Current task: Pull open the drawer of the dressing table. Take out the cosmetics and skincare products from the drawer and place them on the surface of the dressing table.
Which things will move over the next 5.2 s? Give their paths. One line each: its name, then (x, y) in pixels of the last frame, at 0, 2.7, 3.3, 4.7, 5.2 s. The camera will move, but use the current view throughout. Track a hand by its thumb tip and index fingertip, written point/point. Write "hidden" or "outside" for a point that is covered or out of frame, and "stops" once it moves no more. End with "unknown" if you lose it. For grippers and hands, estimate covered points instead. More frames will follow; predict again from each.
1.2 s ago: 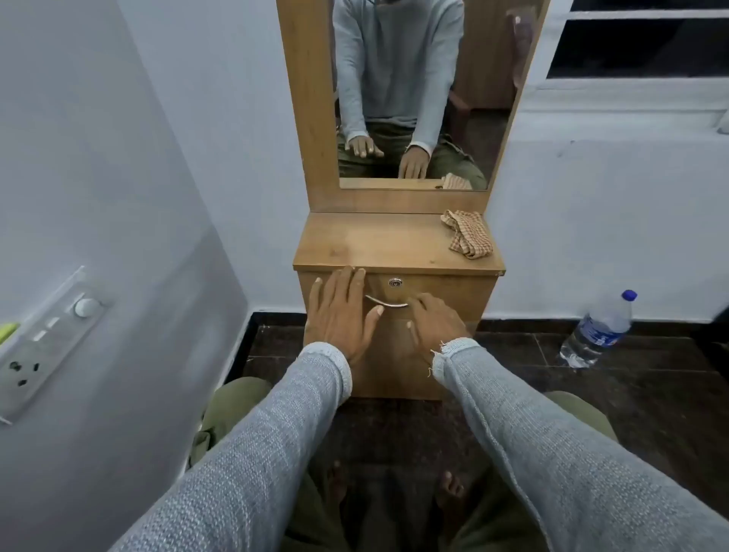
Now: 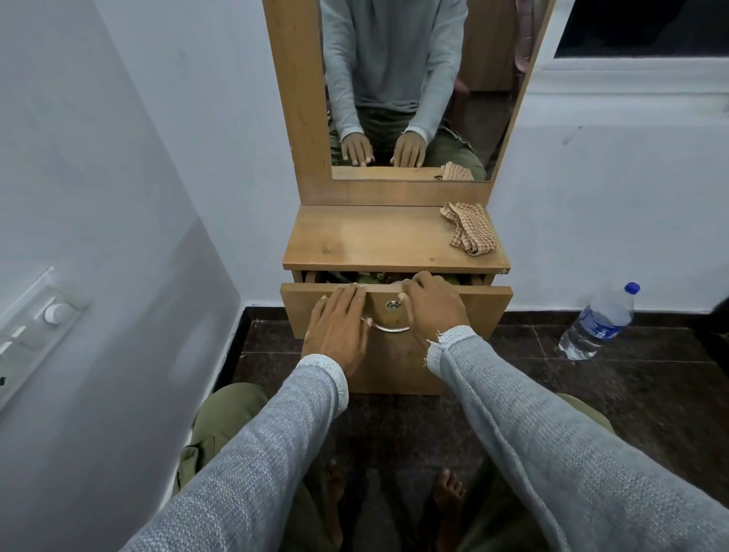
wooden drawer with metal handle: (393, 310) (400, 426) stops
clear perfume bottle with rose metallic cap: hidden (421, 352) (421, 352) (416, 336) (384, 313)
left hand: (366, 312)/(361, 282) (357, 399)/(366, 398) (367, 348)/(373, 330) (388, 330)/(386, 304) (384, 328)/(378, 275)
right hand: (403, 289)/(403, 283) (422, 394)/(426, 391) (435, 347)/(439, 341) (414, 340)/(404, 308) (388, 306)/(381, 277)

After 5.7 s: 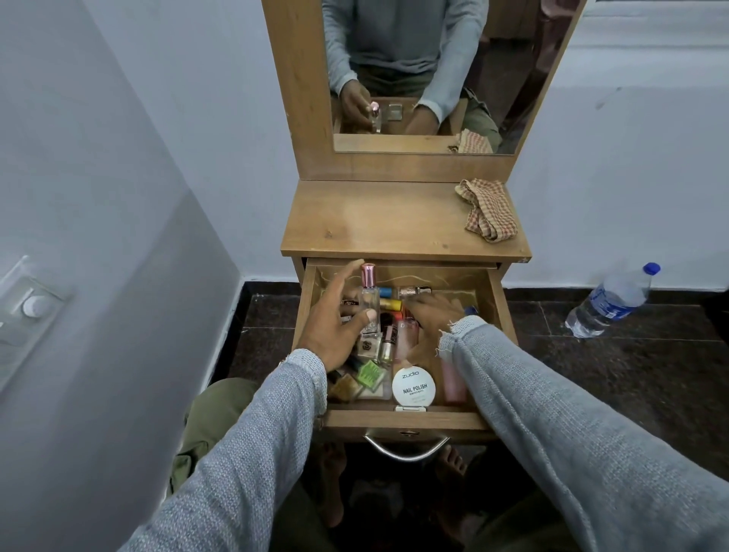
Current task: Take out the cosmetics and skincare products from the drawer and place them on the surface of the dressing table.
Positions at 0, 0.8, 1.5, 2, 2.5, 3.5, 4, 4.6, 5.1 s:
clear perfume bottle with rose metallic cap: (369, 298) (379, 302) (355, 231) (339, 196) (341, 201) (331, 167) stops
pink glass perfume bottle: (406, 333) (400, 327) (400, 254) (379, 203) (379, 204) (352, 168) stops
left hand: (371, 314)/(363, 260) (380, 318)/(372, 265) (357, 243)/(338, 189) (345, 207)/(337, 181) (348, 216)/(336, 195) (327, 187)/(324, 180) (332, 200)/(320, 184) (392, 308)/(401, 294) (403, 327)/(411, 315)
right hand: (410, 357)/(402, 298) (402, 356)/(396, 297) (405, 259)/(403, 216) (384, 210)/(381, 169) (378, 222)/(387, 194) (352, 189)/(360, 192) (358, 200)/(363, 180) (440, 306)/(442, 296) (450, 358)/(437, 302)

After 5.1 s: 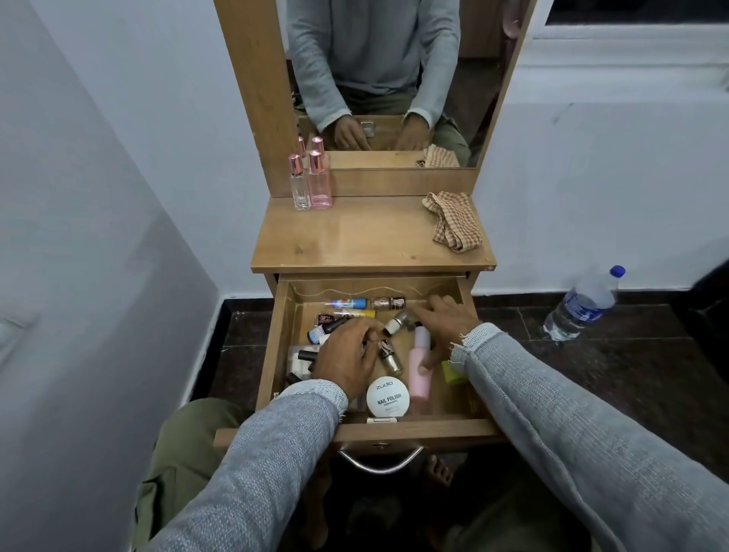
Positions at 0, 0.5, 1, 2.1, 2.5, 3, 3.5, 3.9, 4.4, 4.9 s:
pink bottle with white cap: (419, 364) (419, 361) (392, 331) (372, 323) (356, 299) (337, 209) (340, 192) (337, 178) stops
neon green bottle: (452, 366) (452, 366) (452, 366) (417, 344) (408, 308) (386, 220) (366, 203) (358, 186) stops
left hand: (375, 339)/(383, 327) (378, 345)/(386, 332) (400, 336)/(387, 330) (377, 332)/(366, 324) (361, 313)/(350, 299) (343, 223)/(332, 211) (346, 215)/(335, 206) (344, 203)/(330, 204) (343, 206)/(333, 206) (345, 221)/(336, 212)
right hand: (423, 368)/(410, 312) (410, 334)/(418, 318) (381, 305)/(395, 293) (422, 362)/(421, 328) (401, 324)/(408, 290) (378, 237)/(389, 199) (359, 226)/(372, 202) (356, 212)/(365, 210) (356, 208)/(364, 207) (362, 227)/(370, 206)

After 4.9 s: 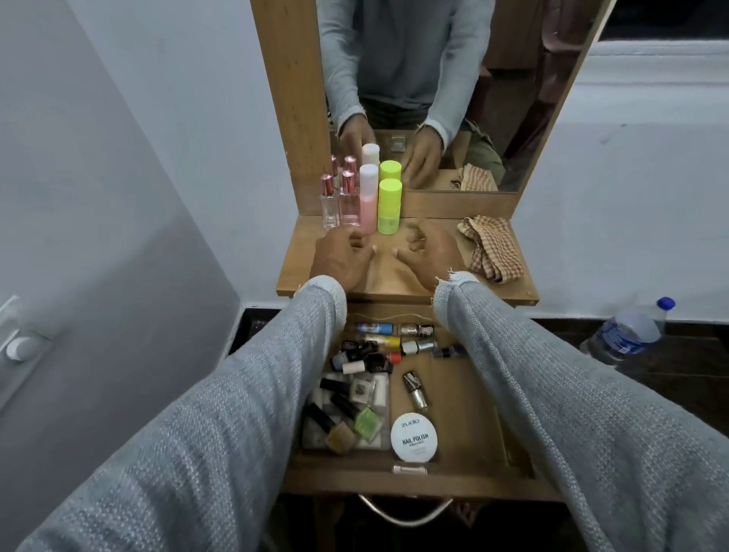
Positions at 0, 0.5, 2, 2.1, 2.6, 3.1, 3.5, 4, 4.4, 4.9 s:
small amber vial with black cap: (416, 390) (416, 390) (375, 334) (377, 332) (372, 323) (369, 293) (397, 247) (405, 245) (404, 228) (403, 218)
small clear vial with black cap: (418, 346) (418, 346) (410, 346) (411, 345) (413, 312) (433, 276) (429, 246) (421, 244) (419, 227) (411, 207)
left hand: (375, 246)/(366, 235) (381, 336)/(389, 322) (384, 341)/(371, 331) (384, 341)/(374, 333) (378, 334)/(372, 325) (381, 299)/(369, 277) (405, 257)/(392, 221) (410, 260)/(400, 244) (414, 243)/(398, 239) (407, 232)/(398, 235)
right hand: (393, 251)/(402, 230) (412, 368)/(432, 381) (428, 352)/(410, 336) (426, 349)/(410, 333) (413, 314)/(414, 307) (431, 279)/(431, 271) (427, 251)/(427, 236) (417, 256)/(418, 244) (417, 241)/(417, 231) (414, 226)/(414, 220)

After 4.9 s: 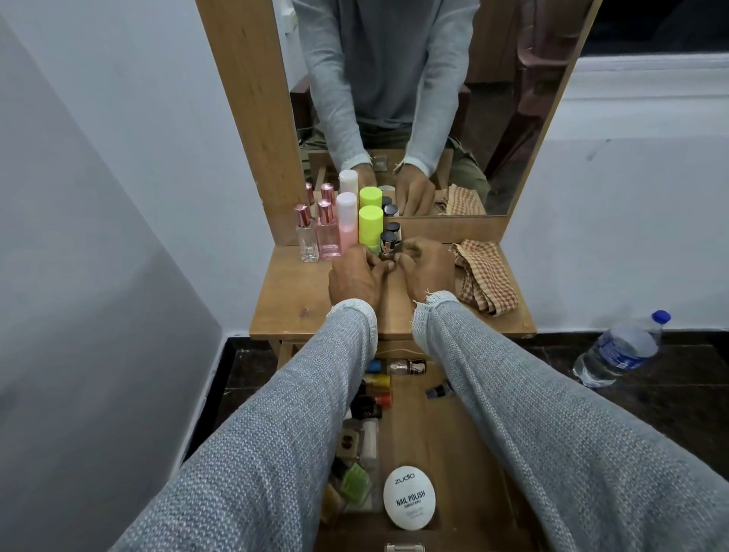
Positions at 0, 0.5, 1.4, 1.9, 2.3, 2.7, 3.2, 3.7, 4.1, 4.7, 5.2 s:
small labelled vial with black cap: (407, 368) (407, 368) (403, 369) (407, 378) (392, 370) (391, 345) (415, 245) (411, 237) stops
left hand: (392, 262)/(382, 266) (394, 263)/(386, 268) (350, 365)/(356, 355) (339, 373)/(343, 361) (380, 388)/(378, 370) (379, 378)/(374, 364) (364, 379)/(365, 367) (352, 375)/(362, 362) (321, 376)/(333, 355) (320, 378)/(331, 361) (325, 386)/(338, 356)
right hand: (399, 256)/(399, 248) (404, 258)/(406, 247) (410, 371)/(404, 359) (408, 388)/(406, 370) (390, 380)/(390, 353) (382, 358)/(395, 322) (415, 256)/(417, 225) (409, 254)/(425, 221) (416, 284)/(422, 266) (454, 401)/(436, 386) (391, 392)/(368, 373)

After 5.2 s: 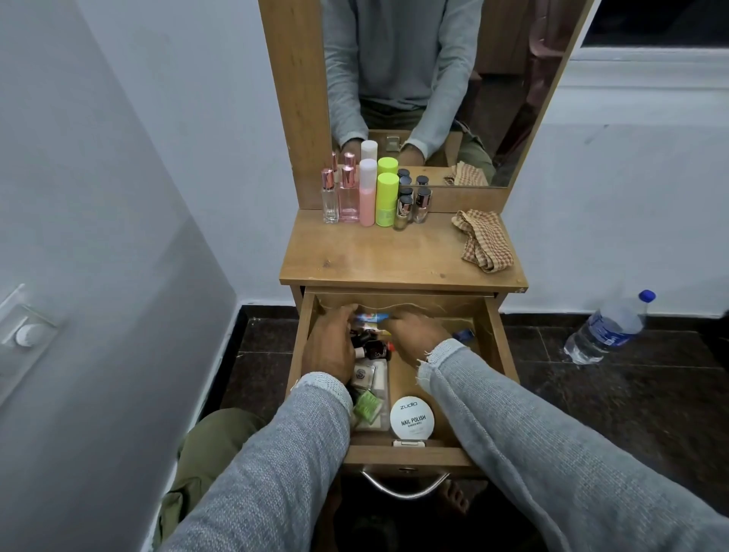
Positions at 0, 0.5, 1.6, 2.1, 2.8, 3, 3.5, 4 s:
yellow lip balm tube: (379, 331) (382, 329) (410, 336) (415, 337) (423, 339) stops
blue lip balm tube: (371, 318) (376, 318) (383, 324) (375, 326) (385, 323) stops
dark nail polish with white cap: (369, 351) (369, 351) (369, 351) (369, 351) (396, 337) (396, 336) (412, 277) (418, 231)
pale blue nail polish with black cap: hidden hidden hidden hidden (358, 345) (361, 344) (370, 275) (379, 234)
left hand: (343, 327)/(354, 304) (354, 339)/(369, 316) (363, 328)/(368, 323) (341, 331)/(361, 322) (355, 350)/(363, 335) (358, 349)/(364, 331) (368, 263)/(364, 262) (382, 226)/(375, 226)
right hand: (398, 338)/(379, 322) (416, 340)/(385, 325) (420, 338)/(416, 329) (390, 353)/(377, 330) (408, 350)/(406, 336) (407, 350)/(407, 336) (408, 300)/(418, 286) (411, 250)/(421, 243)

